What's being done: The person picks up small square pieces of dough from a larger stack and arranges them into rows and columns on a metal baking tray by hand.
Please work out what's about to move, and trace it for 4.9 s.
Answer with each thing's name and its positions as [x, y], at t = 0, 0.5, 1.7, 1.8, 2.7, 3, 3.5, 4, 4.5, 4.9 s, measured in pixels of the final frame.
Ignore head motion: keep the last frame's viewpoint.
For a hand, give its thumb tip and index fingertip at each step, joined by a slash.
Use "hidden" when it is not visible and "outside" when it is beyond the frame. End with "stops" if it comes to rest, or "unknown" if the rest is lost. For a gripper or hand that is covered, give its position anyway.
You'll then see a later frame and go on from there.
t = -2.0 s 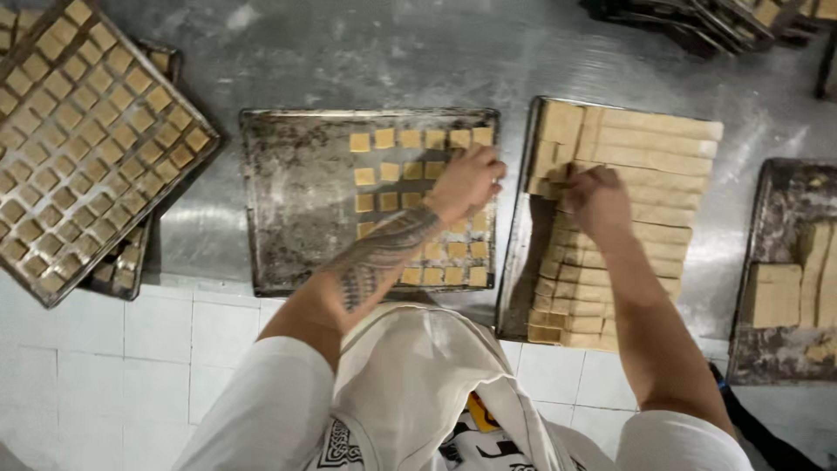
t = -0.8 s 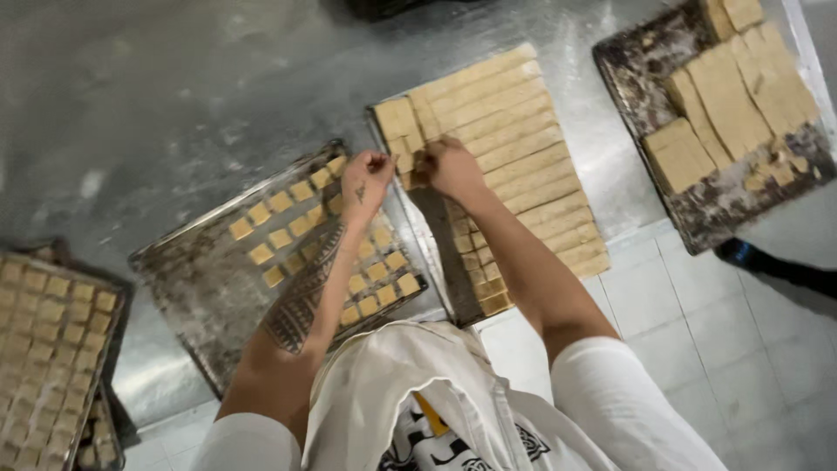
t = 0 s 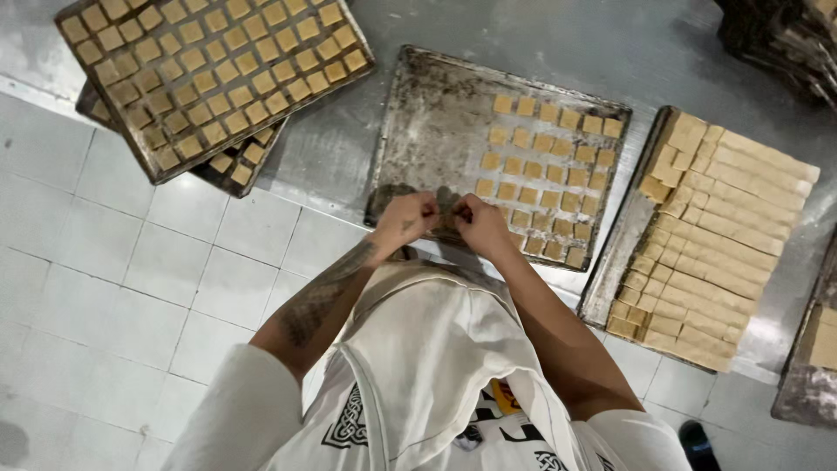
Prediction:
small square dough piece: hidden hidden hidden hidden [651, 193] [528, 191] [444, 190] [433, 198] stops
small square dough piece: hidden hidden hidden hidden [667, 199] [576, 218] [458, 196] stops
left hand: [434, 218]/[431, 211] [423, 227]/[433, 200] [647, 189]/[652, 181] [645, 189]/[648, 182] [652, 204]/[646, 197] [535, 193]/[531, 185] [437, 205]/[442, 188] [428, 201]/[439, 183] [522, 194]/[530, 175] [642, 197]/[649, 183]
right hand: [455, 217]/[459, 207] [457, 236]/[451, 211] [652, 190]/[660, 161] [653, 194]/[656, 171] [661, 197]/[663, 180] [582, 217]/[584, 214] [466, 202]/[460, 186] [467, 211]/[460, 186] [640, 205]/[646, 196] [667, 197]/[676, 176]

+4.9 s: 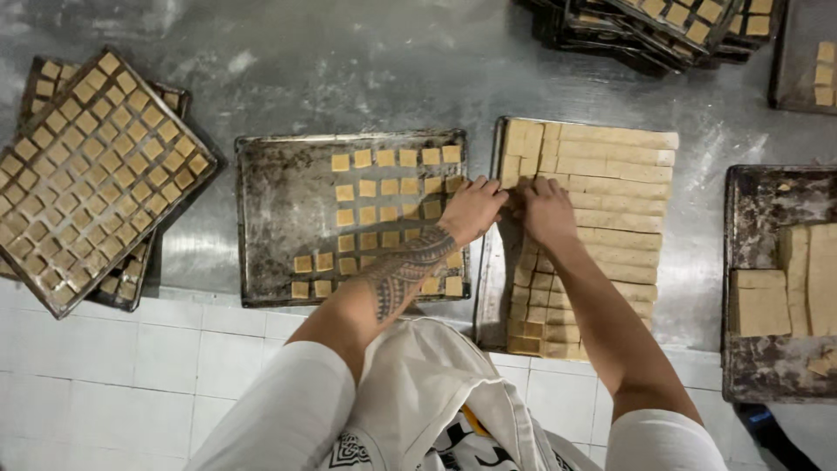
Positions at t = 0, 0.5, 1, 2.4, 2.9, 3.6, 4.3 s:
small square dough piece: hidden [508, 195] [493, 197] [304, 237] stops
small square dough piece: hidden [526, 192] [520, 206] [329, 235] stops
left hand: [495, 218]/[500, 201] [500, 206]/[504, 201] [482, 203]/[476, 204] [296, 249]/[291, 229] [332, 228]/[327, 213] [504, 206]/[512, 197] [503, 204]/[507, 200]
right hand: [521, 210]/[523, 188] [530, 211]/[525, 194] [522, 213]/[528, 213] [339, 243]/[329, 221] [497, 213]/[502, 204] [534, 212]/[532, 197] [530, 212]/[525, 196]

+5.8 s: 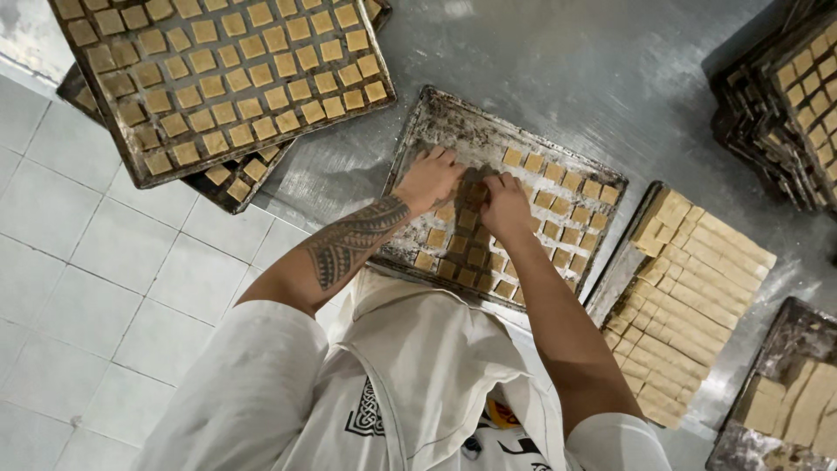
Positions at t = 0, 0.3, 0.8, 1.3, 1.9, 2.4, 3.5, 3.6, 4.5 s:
small square dough piece: hidden hidden hidden hidden [660, 227] [668, 232] [470, 140] [467, 145] [467, 159]
small square dough piece: hidden hidden hidden hidden [678, 235] [718, 254] [506, 186] [499, 173] [488, 168]
left hand: [450, 192]/[463, 168] [454, 196]/[464, 169] [585, 238]/[597, 227] [652, 240]/[661, 232] [664, 239]/[662, 228] [668, 248]/[672, 233] [469, 144]/[467, 134] [462, 144]/[461, 135] [460, 165]/[468, 144]
right hand: [487, 205]/[486, 179] [496, 205]/[504, 181] [663, 271]/[669, 267] [677, 256]/[685, 233] [681, 245]/[688, 223] [722, 253]/[720, 253] [518, 192]/[518, 190] [507, 170]/[507, 169] [495, 173]/[496, 151]

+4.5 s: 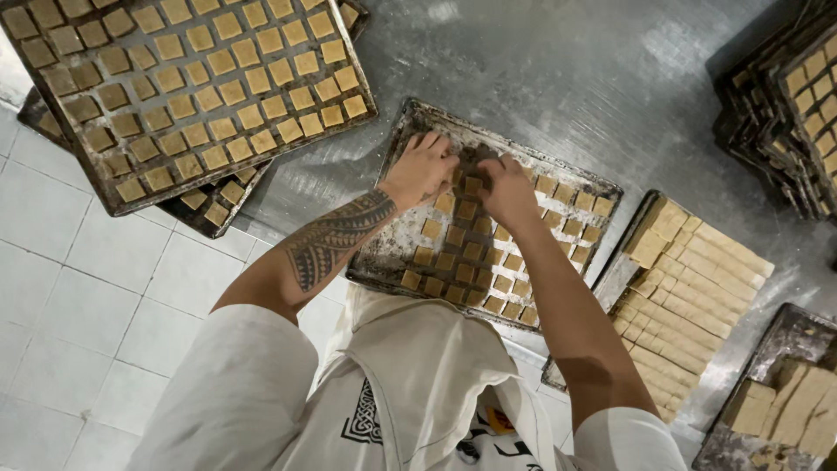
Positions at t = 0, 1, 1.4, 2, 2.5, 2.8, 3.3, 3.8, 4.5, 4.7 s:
small square dough piece: hidden hidden [661, 240] [546, 174] [466, 150] stops
small square dough piece: hidden hidden [669, 251] [618, 216] [487, 154] stops
left hand: [445, 186]/[453, 162] [608, 250]/[618, 235] [642, 258]/[658, 244] [547, 164]/[540, 160] [471, 139]/[468, 132] [462, 152]/[474, 125] [455, 182]/[463, 159] [445, 184]/[460, 159] [634, 272]/[649, 256] [651, 261]/[665, 251]
right hand: [483, 191]/[483, 168] [668, 279]/[674, 273] [660, 272]/[669, 259] [629, 217]/[630, 212] [494, 149]/[495, 139] [500, 160]/[499, 135] [503, 184]/[512, 160] [489, 197]/[493, 171] [659, 272]/[666, 267] [663, 271]/[676, 249]

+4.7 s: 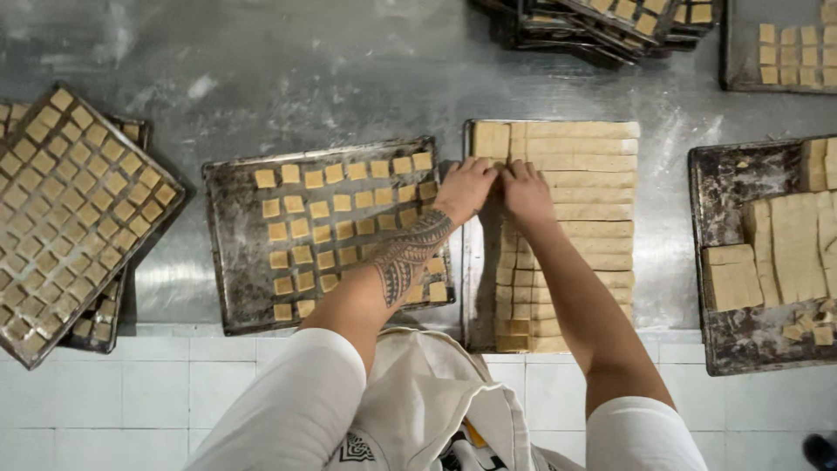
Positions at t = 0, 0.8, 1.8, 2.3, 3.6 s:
small square dough piece: [494, 166] [436, 172] [236, 317] stops
small square dough piece: [507, 170] [497, 198] [251, 314] [263, 314] [263, 314]
left hand: [484, 189]/[493, 173] [432, 166]/[432, 167] [241, 328]/[232, 305] [235, 311]/[229, 287] [478, 186]/[476, 182]
right hand: [502, 192]/[499, 166] [483, 194]/[487, 196] [276, 314]/[261, 295] [322, 279]/[326, 262] [503, 190]/[501, 169]

